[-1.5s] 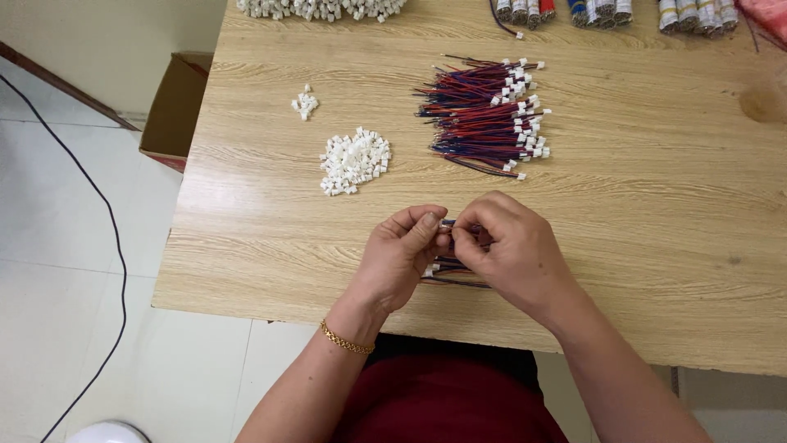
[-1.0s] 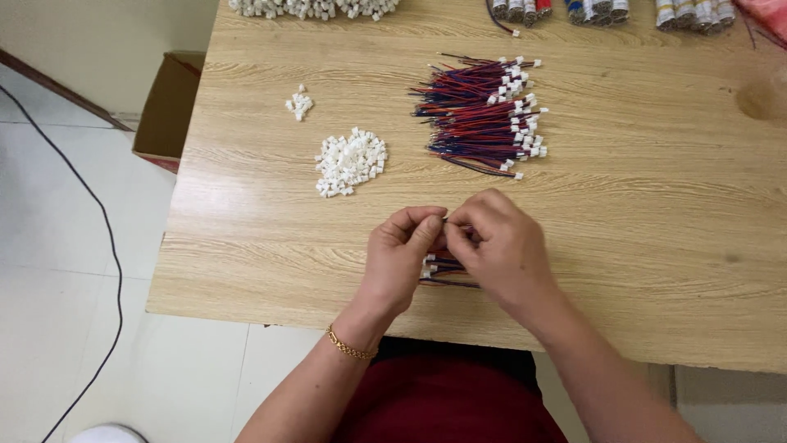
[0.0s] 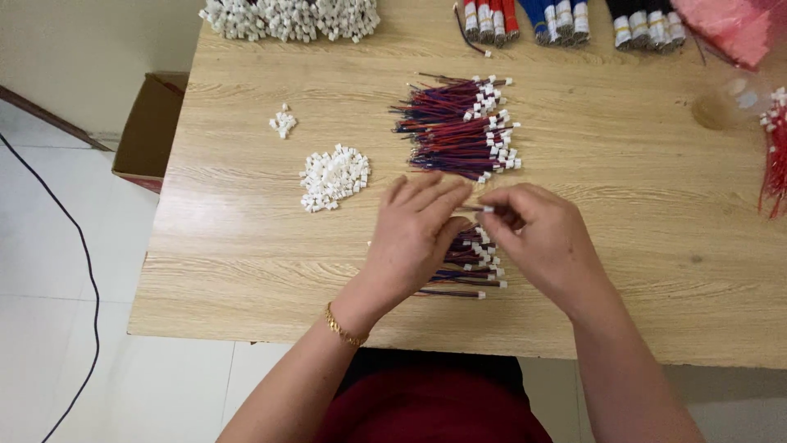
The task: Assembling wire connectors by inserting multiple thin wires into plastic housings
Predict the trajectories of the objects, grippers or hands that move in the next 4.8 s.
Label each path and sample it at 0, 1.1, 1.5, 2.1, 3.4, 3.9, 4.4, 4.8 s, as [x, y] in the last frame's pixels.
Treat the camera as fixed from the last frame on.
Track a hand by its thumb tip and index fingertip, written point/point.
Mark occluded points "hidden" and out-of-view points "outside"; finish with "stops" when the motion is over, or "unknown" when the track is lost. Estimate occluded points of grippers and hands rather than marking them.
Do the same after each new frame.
red, blue and black wire set with white plug: [465, 208] [435, 237] [456, 229] [451, 225] [446, 239] [454, 232] [449, 224] [454, 230]
left hand: [465, 221]/[468, 190] [428, 243]/[431, 246] [417, 228]/[425, 230] [413, 228]/[420, 230] [413, 234]/[415, 236] [364, 186]/[359, 180] [371, 184]/[364, 192] [375, 197]/[371, 207]
right hand: [485, 216]/[482, 201] [439, 239]/[439, 239] [449, 237]/[447, 235] [439, 226]/[437, 214] [429, 242]/[426, 243] [437, 235]/[436, 235] [433, 228]/[432, 228] [436, 234]/[434, 235]

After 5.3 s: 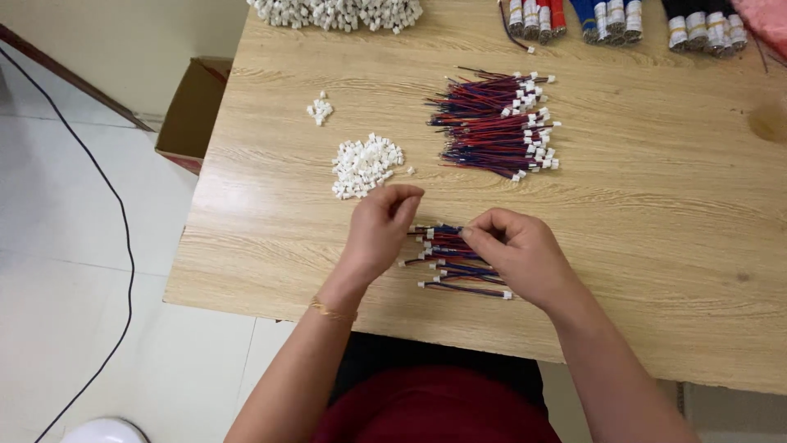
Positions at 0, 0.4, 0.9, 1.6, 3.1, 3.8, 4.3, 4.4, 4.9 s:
red, blue and black wire set with white plug: [489, 233] [484, 237] [484, 238] [484, 241] [478, 235] [478, 233] [480, 224] [481, 218] [478, 226]
small white plastic connector housing: hidden [445, 230] [448, 233] [451, 236] [448, 226] [452, 222] [456, 215] [452, 211] [443, 220]
left hand: [417, 202]/[422, 196] [436, 223]/[444, 220] [438, 224]/[451, 223] [444, 228]/[451, 227] [439, 219]/[448, 218] [447, 218]/[451, 216] [452, 213]/[455, 212] [450, 212]/[450, 210] [439, 223]/[440, 220]
right hand: [470, 235]/[466, 238] [467, 240]/[464, 245] [467, 244]/[466, 253] [465, 244]/[468, 250] [465, 233]/[469, 237] [462, 228]/[466, 230] [463, 218]/[467, 221] [474, 212]/[477, 210] [513, 182]/[520, 174]

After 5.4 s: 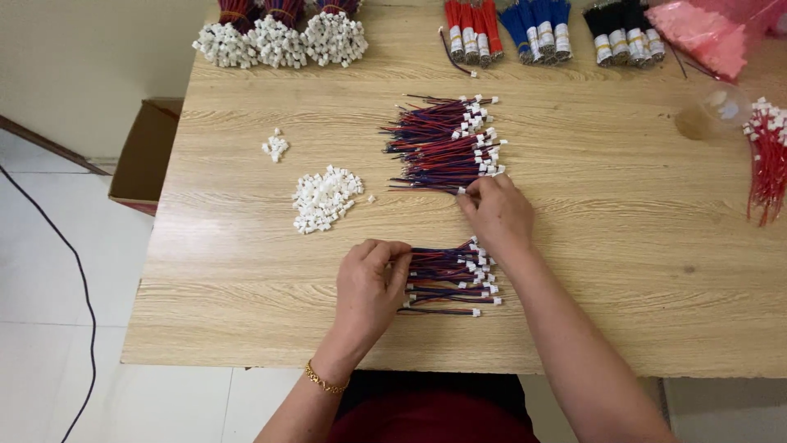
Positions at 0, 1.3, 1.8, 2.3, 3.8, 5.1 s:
red, blue and black wire set with white plug: [428, 188] [464, 243] [434, 253] [454, 246] [449, 252] [455, 236]
left hand: [405, 255]/[409, 250] [414, 255]/[421, 263] [418, 261]/[421, 274] [402, 242]/[419, 246] [408, 248]/[418, 248] [381, 208]/[384, 205]
right hand: [459, 200]/[471, 194] [506, 237]/[511, 212] [437, 257]/[435, 250] [447, 252]/[445, 254] [427, 254]/[430, 255] [433, 240]/[434, 243]

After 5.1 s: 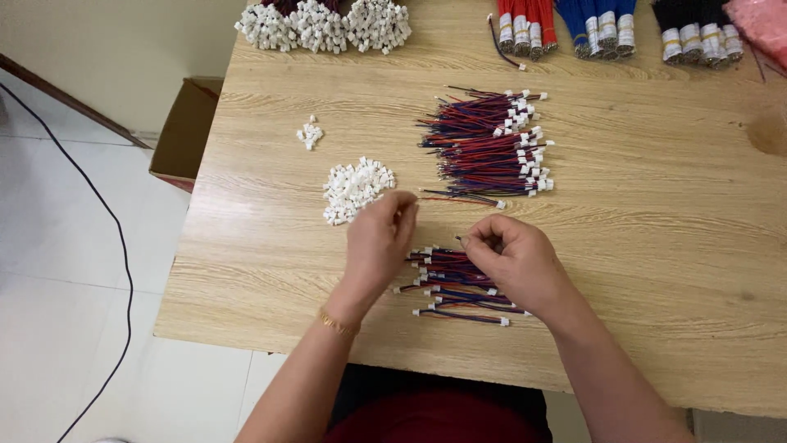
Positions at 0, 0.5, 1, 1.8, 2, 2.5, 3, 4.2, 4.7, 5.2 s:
red, blue and black wire set with white plug: [489, 242] [481, 268] [483, 275] [484, 279] [484, 278] [481, 278] [477, 272] [476, 278] [468, 250] [468, 252]
small white plastic connector housing: hidden [436, 263] [442, 275] [450, 277] [449, 276] [446, 267] [444, 259] [447, 268] [431, 246] hidden
left hand: [413, 206]/[417, 203] [440, 267]/[438, 245] [446, 277]/[444, 256] [445, 274]/[448, 258] [446, 272]/[448, 258] [452, 275]/[455, 263] [437, 259]/[442, 249] [444, 265]/[447, 253] [422, 248]/[428, 241] [426, 241]/[432, 226]
right hand: [466, 245]/[467, 248] [458, 271]/[465, 274] [463, 281]/[466, 281] [465, 279]/[471, 282] [466, 280]/[473, 282] [462, 280]/[467, 281] [454, 274]/[447, 268] [459, 263]/[464, 274] [502, 218]/[509, 203] [492, 215]/[496, 204]

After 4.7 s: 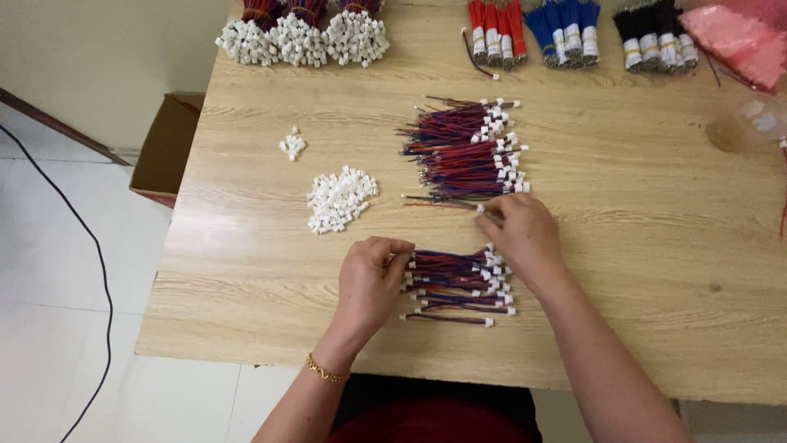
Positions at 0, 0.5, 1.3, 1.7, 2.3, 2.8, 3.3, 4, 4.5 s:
red, blue and black wire set with white plug: [443, 203] [439, 200] [456, 261] [473, 252] [460, 266] [463, 267] [455, 262] [468, 249] [468, 266]
left hand: [405, 255]/[412, 248] [409, 248]/[414, 232] [453, 263]/[461, 261] [418, 268]/[425, 270] [418, 253]/[432, 259] [431, 263]/[434, 266] [418, 255]/[417, 250] [374, 209]/[373, 207] [416, 246]/[429, 239]
right hand: [482, 223]/[488, 208] [472, 220]/[475, 210] [471, 265]/[464, 247] [520, 240]/[521, 221] [453, 270]/[450, 266] [451, 268]/[449, 271] [448, 260]/[445, 257] [449, 253]/[449, 252] [447, 264]/[451, 267]

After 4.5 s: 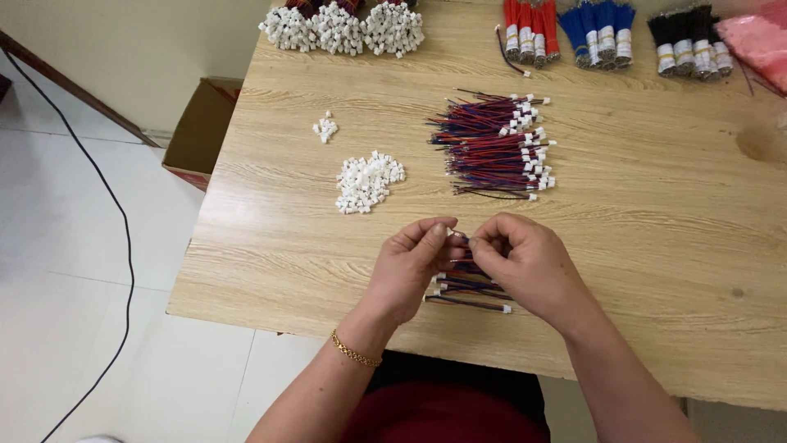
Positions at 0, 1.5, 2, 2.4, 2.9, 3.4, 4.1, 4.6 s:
red, blue and black wire set with white plug: [494, 245] [489, 252] [487, 250] [487, 248] [488, 250] [483, 248] [474, 234] [479, 227]
left hand: [441, 227]/[454, 222] [447, 241]/[456, 236] [445, 233]/[456, 228] [444, 233]/[455, 229] [446, 234]/[455, 230] [446, 236]/[453, 231] [434, 224]/[437, 222] [448, 223]/[450, 198]
right hand: [472, 245]/[476, 248] [468, 250]/[471, 254] [469, 251]/[469, 249] [472, 246]/[477, 249] [476, 246]/[482, 251] [465, 240]/[471, 248] [527, 207]/[536, 199] [525, 201]/[532, 190]

